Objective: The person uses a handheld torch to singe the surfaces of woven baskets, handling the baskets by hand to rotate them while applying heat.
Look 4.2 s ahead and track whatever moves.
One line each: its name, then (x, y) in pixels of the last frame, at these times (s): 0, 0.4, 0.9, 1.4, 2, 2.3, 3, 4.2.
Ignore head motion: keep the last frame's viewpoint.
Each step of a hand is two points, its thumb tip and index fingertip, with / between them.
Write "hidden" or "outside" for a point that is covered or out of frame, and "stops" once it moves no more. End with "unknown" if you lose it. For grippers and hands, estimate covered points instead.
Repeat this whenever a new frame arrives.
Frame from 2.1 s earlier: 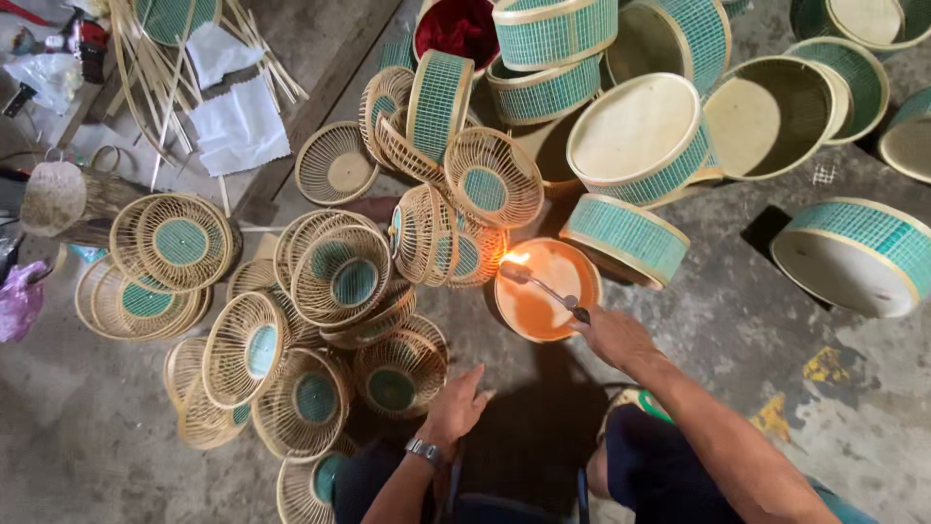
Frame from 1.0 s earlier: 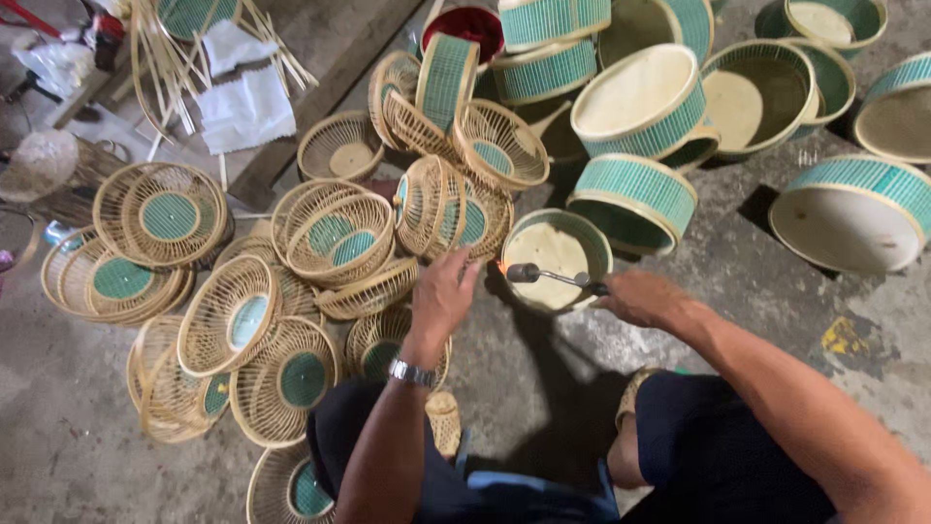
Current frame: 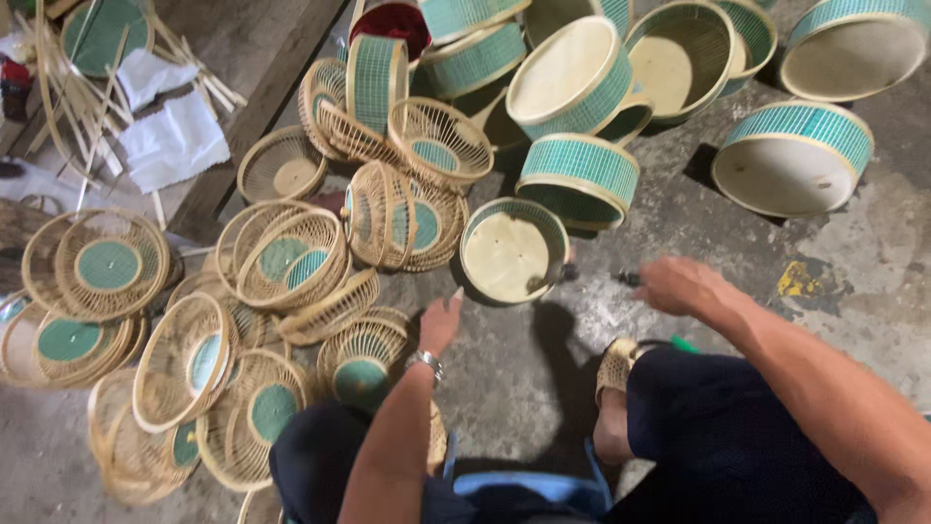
handheld gas torch: (596, 275) (602, 252) (608, 269) (602, 282) (596, 276) (590, 272) (545, 264) (524, 302)
round teal woven basket with wooden base: (514, 250) (509, 233) (504, 270) (498, 294) (491, 296) (493, 296) stops
left hand: (465, 299)/(452, 295) (493, 274)/(473, 285) (484, 306)/(478, 295) (485, 331)/(468, 317) (463, 316)/(434, 300) (467, 320)/(445, 301) (466, 311)/(430, 310) (316, 255)/(291, 226)
right hand: (630, 294)/(652, 288) (631, 279)/(649, 273) (645, 295)/(665, 287) (636, 310)/(654, 303) (632, 297)/(651, 289) (624, 293)/(645, 285) (576, 288)/(593, 276) (545, 320)/(559, 309)

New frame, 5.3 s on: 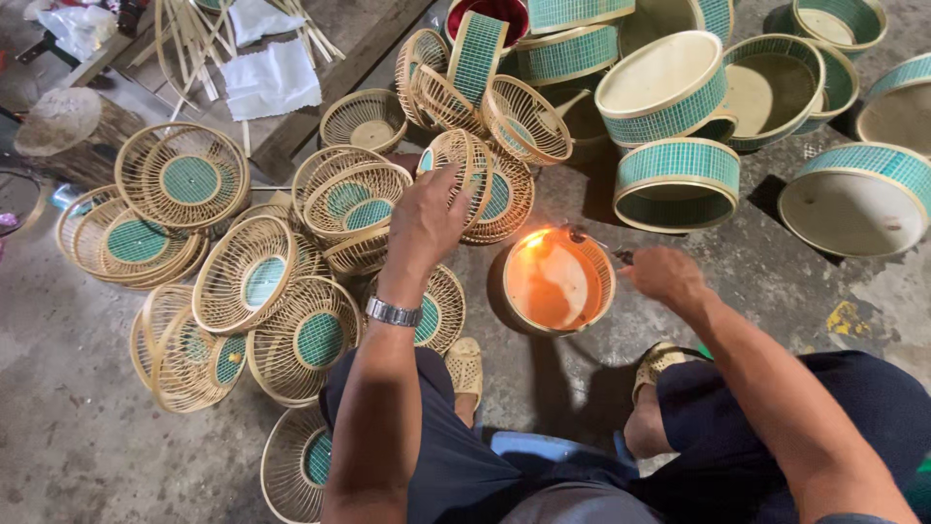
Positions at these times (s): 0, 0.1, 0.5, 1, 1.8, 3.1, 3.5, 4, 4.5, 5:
handheld gas torch: (605, 247) (615, 249) (610, 258) (604, 304) (619, 298) (676, 267) (692, 252) (680, 219) (693, 196) (687, 176)
round teal woven basket with wooden base: (559, 279) (559, 279) (559, 279) (559, 279) (559, 279) (559, 285) (551, 270) (490, 233) (471, 212) (455, 185)
left hand: (471, 189)/(453, 164) (471, 186)/(456, 158) (460, 175)/(448, 147) (462, 181)/(450, 152) (467, 195)/(453, 166) (537, 348)/(542, 324) (542, 288)/(536, 290) (456, 192)/(445, 214) (390, 163)/(407, 171) (355, 147)/(384, 151)
right hand: (622, 271)/(641, 271) (639, 273)/(657, 272) (633, 284)/(656, 282) (625, 317)/(657, 321) (640, 312)/(672, 310) (706, 290)/(722, 282) (737, 283)/(764, 296) (741, 252)/(762, 276) (761, 243)/(777, 268) (757, 227)/(756, 246)

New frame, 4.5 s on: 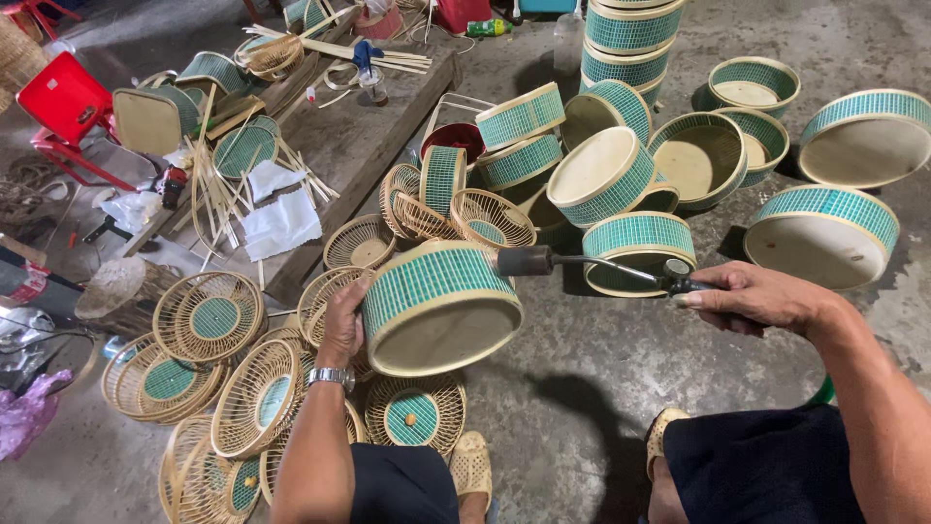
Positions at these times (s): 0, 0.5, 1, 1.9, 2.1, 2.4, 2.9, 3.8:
handheld gas torch: (618, 266) (611, 250) (601, 251) (572, 281) (553, 288) (537, 278) (541, 300) (560, 244)
round teal woven basket with wooden base: (441, 309) (425, 287) (425, 278) (412, 264) (400, 264) (398, 276) (397, 280) (408, 243)
left hand: (361, 280)/(380, 283) (334, 271)/(362, 270) (338, 268)/(360, 263) (330, 272)/(357, 264) (337, 276)/(361, 268) (360, 270)/(382, 259) (349, 281)/(365, 271) (443, 301)/(439, 297)
right hand: (684, 299)/(709, 319) (678, 285)/(688, 300) (650, 282)/(676, 302) (619, 310)/(646, 322) (606, 315)/(624, 327) (589, 306)/(609, 314) (600, 321)/(626, 330) (609, 278)/(612, 256)

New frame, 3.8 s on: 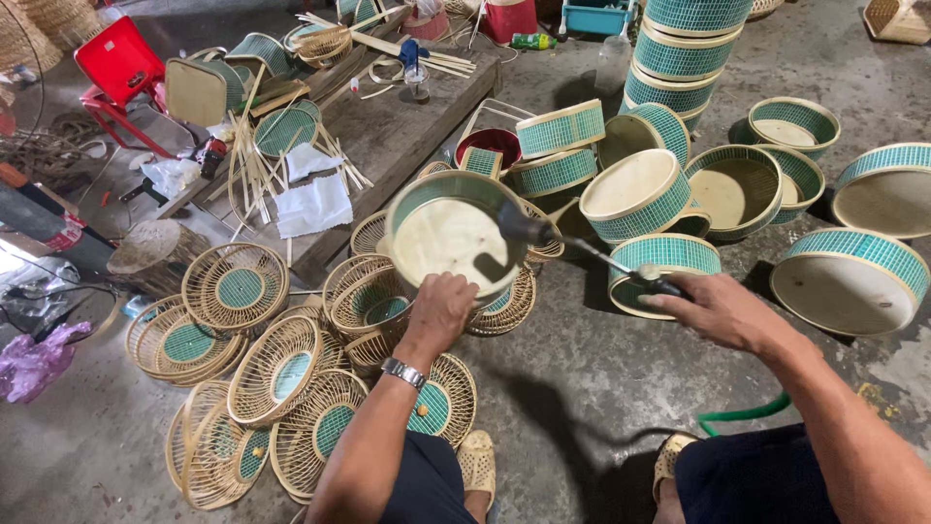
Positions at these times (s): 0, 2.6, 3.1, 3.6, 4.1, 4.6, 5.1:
handheld gas torch: (599, 256) hidden hidden hidden (643, 201) (730, 193) (760, 203)
round teal woven basket with wooden base: (455, 237) outside outside outside hidden hidden hidden
round teal woven basket with wooden base: (665, 272) (665, 272) (665, 272) (665, 272) (665, 272) (665, 272) (651, 298)
open-weave bamboo bowl with teal center: hidden outside outside (268, 480) (288, 476) stops
left hand: (475, 299)/(472, 294) outside outside (279, 490)/(260, 508) (352, 368)/(332, 350) (591, 294)/(582, 286) (635, 261)/(645, 269)

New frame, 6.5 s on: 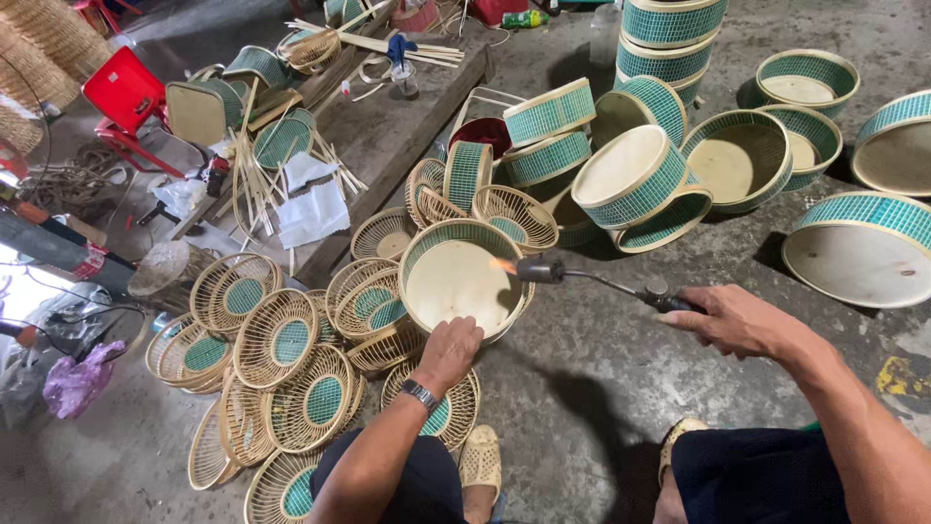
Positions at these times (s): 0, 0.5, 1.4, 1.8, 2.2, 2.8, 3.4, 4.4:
handheld gas torch: (608, 284) (628, 269) (602, 261) (631, 290) (634, 324) (609, 277) (607, 258) (603, 255)
round teal woven basket with wooden base: (464, 281) (477, 279) (521, 310) (575, 342) (582, 364) (570, 361) stops
left hand: (469, 341)/(474, 341) (470, 346)/(473, 349) (509, 374)/(505, 374) (563, 402)/(561, 403) (554, 406)/(551, 405) (611, 334)/(601, 314) (658, 291)/(644, 261) (652, 286)/(643, 262)
right hand: (664, 314)/(688, 323) (668, 303)/(692, 313) (644, 296)/(672, 303) (664, 320)/(685, 314) (661, 346)/(682, 345) (644, 316)/(664, 311) (652, 310)/(671, 305) (649, 310)/(663, 300)

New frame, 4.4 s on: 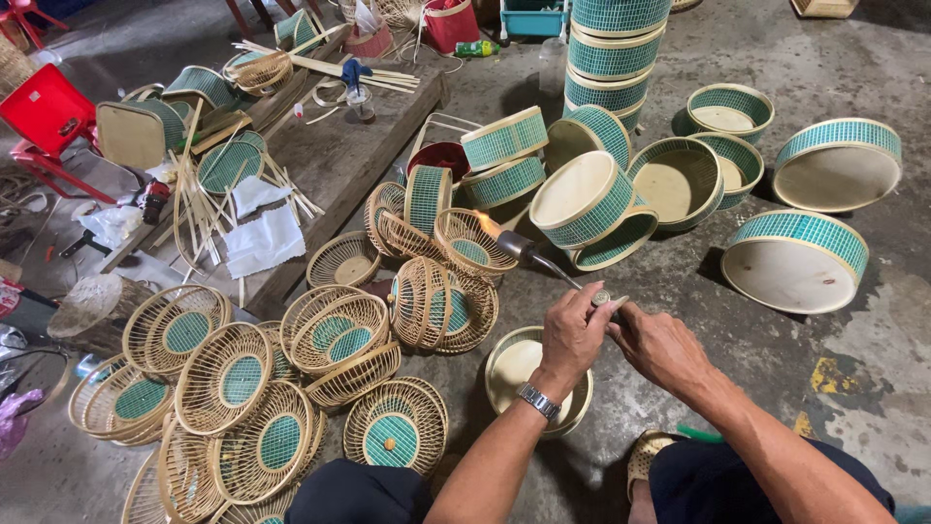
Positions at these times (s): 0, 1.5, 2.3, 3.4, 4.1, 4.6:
handheld gas torch: (564, 277) (551, 343) (523, 384) (540, 417) (588, 414) (613, 406)
left hand: (611, 305)/(602, 282) (440, 343)/(426, 314) (426, 330)/(410, 302) (433, 335)/(416, 310) (441, 343)/(429, 326) (492, 382)/(474, 394)
right hand: (609, 328)/(622, 318) (575, 368)/(589, 362) (548, 405)/(566, 393) (575, 436)/(576, 419) (619, 438)/(632, 425) (646, 423)/(661, 413)

